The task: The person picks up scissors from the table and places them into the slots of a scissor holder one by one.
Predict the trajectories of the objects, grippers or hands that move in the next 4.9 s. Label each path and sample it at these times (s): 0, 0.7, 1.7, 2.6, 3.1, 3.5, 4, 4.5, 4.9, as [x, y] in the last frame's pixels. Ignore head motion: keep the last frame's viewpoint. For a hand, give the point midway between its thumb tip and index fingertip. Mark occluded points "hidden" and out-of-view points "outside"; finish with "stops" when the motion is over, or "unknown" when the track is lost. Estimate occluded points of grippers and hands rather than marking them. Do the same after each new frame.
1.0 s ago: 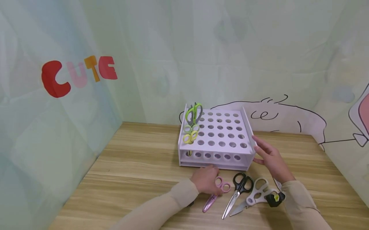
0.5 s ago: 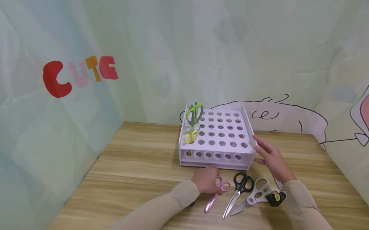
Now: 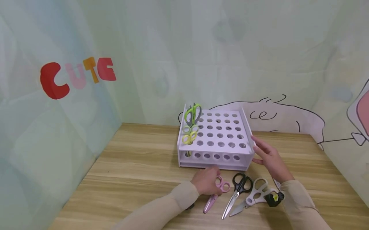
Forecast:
small pink scissors: [216, 194] [214, 194] [214, 186] [213, 156] [209, 134] [208, 124] [209, 117] [210, 121] [210, 123]
left hand: [213, 184] [213, 184] [210, 174] [207, 143] [200, 121] [198, 112] [198, 108] [202, 112] [204, 115]

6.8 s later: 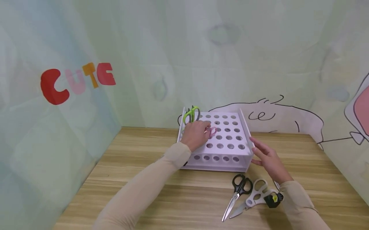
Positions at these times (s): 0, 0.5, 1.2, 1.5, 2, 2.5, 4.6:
large mauve scissors: hidden hidden hidden hidden [272, 172] [272, 172] [274, 161]
left hand: [203, 128] [195, 126] [183, 135] [183, 138] [182, 139] [181, 140] [180, 141]
right hand: [243, 141] [244, 141] [244, 141] [244, 141] [244, 141] [260, 143] [264, 152]

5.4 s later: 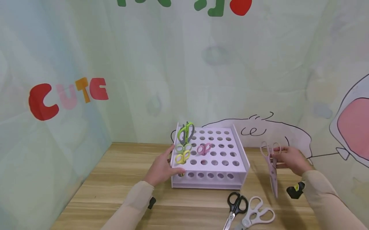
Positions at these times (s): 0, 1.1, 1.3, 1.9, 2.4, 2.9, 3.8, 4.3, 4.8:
large mauve scissors: [272, 166] [254, 137] [249, 133] [239, 129] [236, 132] [231, 136] [227, 143] stops
right hand: [264, 153] [253, 126] [250, 122] [240, 122] [235, 125] [229, 127] [224, 138] [223, 137] [226, 135]

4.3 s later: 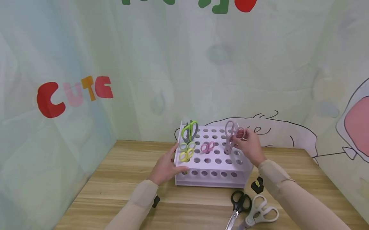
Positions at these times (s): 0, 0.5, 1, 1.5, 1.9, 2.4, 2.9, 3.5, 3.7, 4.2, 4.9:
white kitchen scissors: [252, 217] [252, 217] [252, 217] [252, 217] [252, 217] [253, 214] [252, 214] [253, 209] [261, 211] [269, 209] [271, 209]
right hand: [227, 136] [230, 134] [244, 130] [260, 141] [260, 166] [257, 192] [252, 195] [247, 189] [248, 189] [251, 190] [252, 189]

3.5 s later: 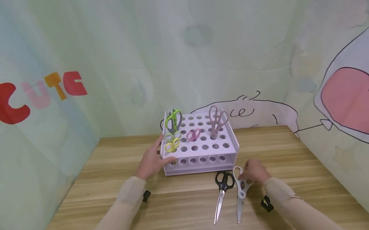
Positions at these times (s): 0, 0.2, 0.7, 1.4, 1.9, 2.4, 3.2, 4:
white kitchen scissors: [242, 191] [250, 191] [257, 189] [259, 189] [258, 188] [255, 180] [250, 160] hidden
right hand: [235, 173] [236, 173] [240, 172] [241, 172] [243, 170] [242, 160] [243, 139] unknown

